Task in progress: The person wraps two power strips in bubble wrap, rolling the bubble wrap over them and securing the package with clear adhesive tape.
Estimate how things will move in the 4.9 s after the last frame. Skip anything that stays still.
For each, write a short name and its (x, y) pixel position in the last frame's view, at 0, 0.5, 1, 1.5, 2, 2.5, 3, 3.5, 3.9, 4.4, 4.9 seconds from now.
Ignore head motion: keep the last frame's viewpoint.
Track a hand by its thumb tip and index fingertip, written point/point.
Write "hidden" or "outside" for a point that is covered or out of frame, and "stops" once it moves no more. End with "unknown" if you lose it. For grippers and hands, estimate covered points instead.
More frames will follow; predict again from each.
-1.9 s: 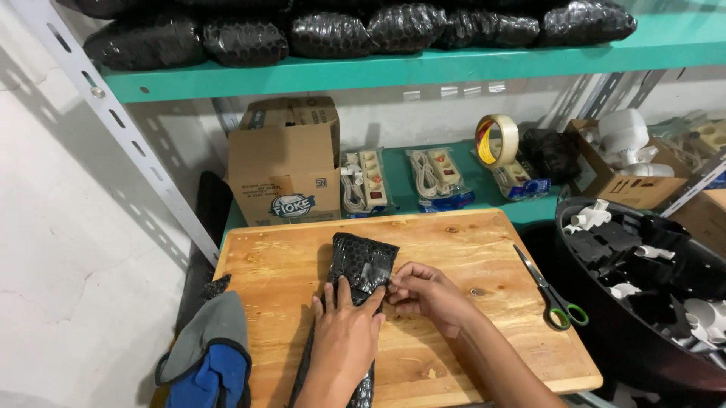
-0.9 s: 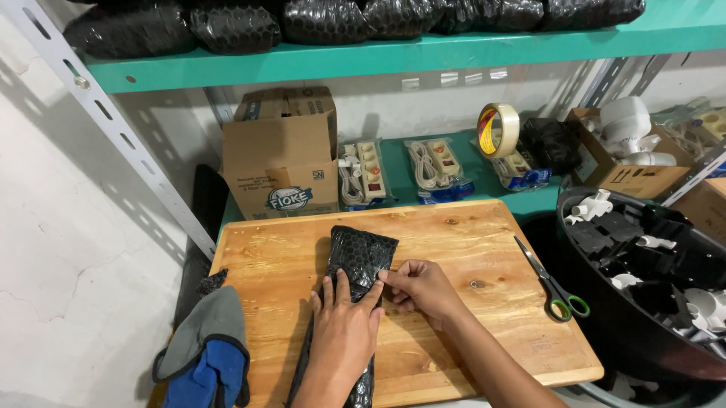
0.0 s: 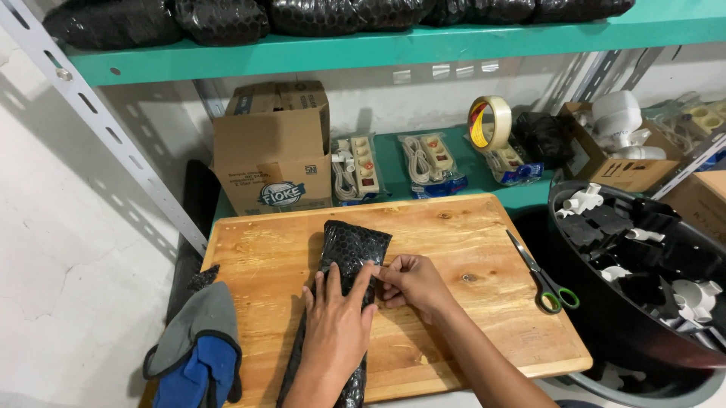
black bubble wrap package: (338, 314) (340, 312) (338, 312) (338, 313) (345, 318) (377, 319) (393, 313) (391, 317) (384, 311) (379, 292) (379, 289)
left hand: (373, 308)/(369, 260) (375, 304)/(365, 262) (375, 304)/(365, 262) (373, 305)/(364, 262) (346, 311)/(321, 272) (378, 320)/(324, 281) (394, 352)/(397, 329) (405, 400)/(424, 355) (417, 392)/(426, 349) (416, 373)/(423, 333) (419, 371)/(420, 332)
right hand: (372, 268)/(392, 279) (373, 269)/(391, 280) (375, 281)/(380, 286) (383, 283)/(379, 289) (397, 285)/(380, 281) (384, 283)/(373, 258) (413, 325)/(419, 303) (433, 329)/(435, 314) (446, 340)/(446, 325) (447, 341)/(438, 319) (440, 385)/(424, 342)

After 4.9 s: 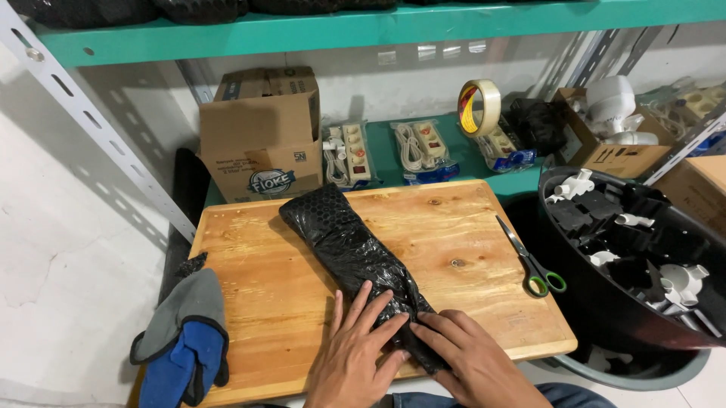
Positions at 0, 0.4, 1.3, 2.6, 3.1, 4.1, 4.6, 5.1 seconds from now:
black bubble wrap package: (366, 272) (360, 272) (355, 267) (360, 266) (353, 257) stops
left hand: (405, 352)/(407, 314) (387, 352)/(402, 329) (379, 333)/(392, 326) (374, 326)/(373, 322) (382, 296)/(366, 301) (355, 265)/(344, 297) (353, 256)/(331, 291) (350, 254)/(328, 265)
right hand: (426, 365)/(410, 324) (430, 362)/(405, 333) (409, 338)/(391, 320) (414, 321)/(391, 312) (386, 282)/(392, 288) (376, 251)/(397, 273) (370, 246)/(398, 268) (368, 241)/(375, 265)

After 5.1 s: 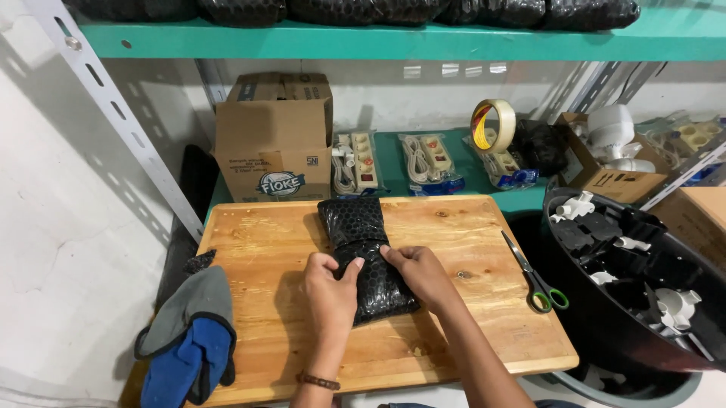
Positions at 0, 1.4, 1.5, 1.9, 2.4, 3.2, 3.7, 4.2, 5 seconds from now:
black bubble wrap package: (365, 258) (360, 256) (361, 256) (363, 257) (364, 256) (363, 257) (360, 256) (358, 254) (353, 241)
left hand: (360, 260)/(338, 270) (388, 277)/(343, 255) (373, 264)/(342, 254) (336, 262)/(333, 266) (337, 246)/(339, 255) (342, 251)/(342, 261) (383, 272)/(342, 267) (374, 269)/(339, 265) (358, 260)/(326, 246)
right hand: (379, 248)/(385, 272) (379, 253)/(394, 261) (378, 254)/(393, 261) (379, 252)/(394, 261) (377, 253)/(383, 258) (376, 253)/(382, 259) (378, 252)/(390, 262) (378, 254)/(388, 261) (363, 248)/(381, 264)

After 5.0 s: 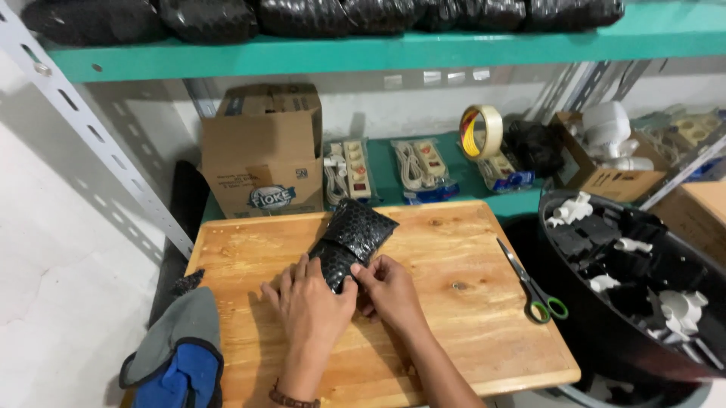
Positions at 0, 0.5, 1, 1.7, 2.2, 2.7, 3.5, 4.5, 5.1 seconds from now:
clear tape strip: (392, 80) (392, 80) (397, 75) (374, 126) (354, 262) (354, 267) stops
left hand: (349, 276)/(316, 262) (348, 270)/(317, 254) (350, 270)/(317, 251) (350, 270)/(316, 249) (349, 271)/(317, 252) (349, 274)/(317, 252) (345, 262)/(315, 252) (354, 264)/(315, 257) (348, 264)/(317, 256)
right hand: (353, 264)/(371, 280) (372, 229)/(378, 250) (397, 68)/(395, 80) (378, 132)/(390, 157) (361, 264)/(370, 269) (359, 267)/(372, 276) (347, 260)/(372, 282) (355, 271)/(369, 288) (357, 281)/(362, 281)

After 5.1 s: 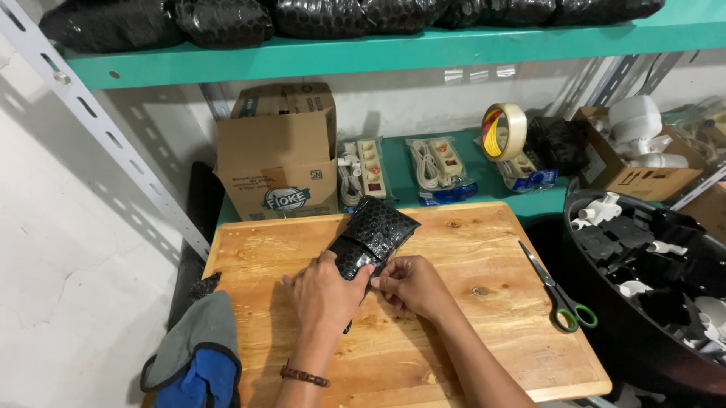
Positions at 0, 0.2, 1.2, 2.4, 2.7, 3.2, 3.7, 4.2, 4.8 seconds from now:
black bubble wrap package: (361, 252) (362, 251) (365, 255) (366, 273) (373, 270) (357, 258) (356, 255) (363, 247) (362, 246)
left hand: (366, 267)/(334, 258) (363, 264)/(337, 258) (346, 261)/(341, 269) (400, 312)/(401, 291) (380, 301)/(369, 252) (390, 286)/(380, 239) (388, 282)/(380, 242) (389, 271)/(381, 233) (386, 270)/(380, 233)
right hand: (376, 283)/(380, 284) (384, 279)/(384, 283) (399, 267)/(388, 266) (406, 290)/(393, 254) (406, 277)/(384, 246) (398, 260)/(381, 236) (395, 258)/(387, 240) (452, 81)/(447, 88) (457, 69)/(452, 78)

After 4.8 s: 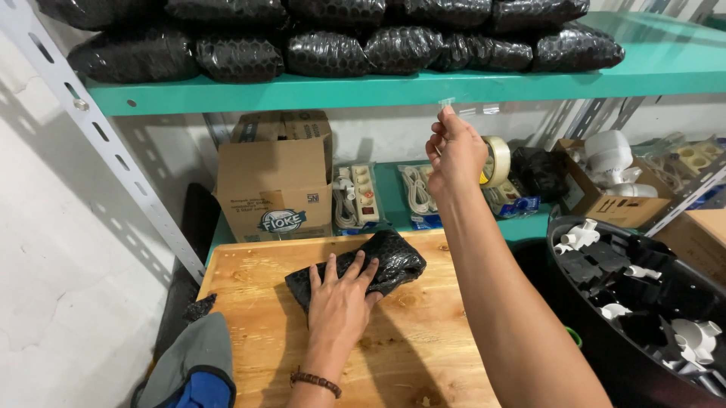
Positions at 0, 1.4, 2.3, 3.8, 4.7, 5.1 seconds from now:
clear tape strip: (446, 103) (391, 271) (386, 272) (386, 285) hidden hidden
right hand: (447, 109)/(442, 117) (390, 273)/(398, 293) (386, 276)/(391, 295) (390, 296)/(392, 304) (389, 307)/(375, 266) (410, 275)/(408, 250)

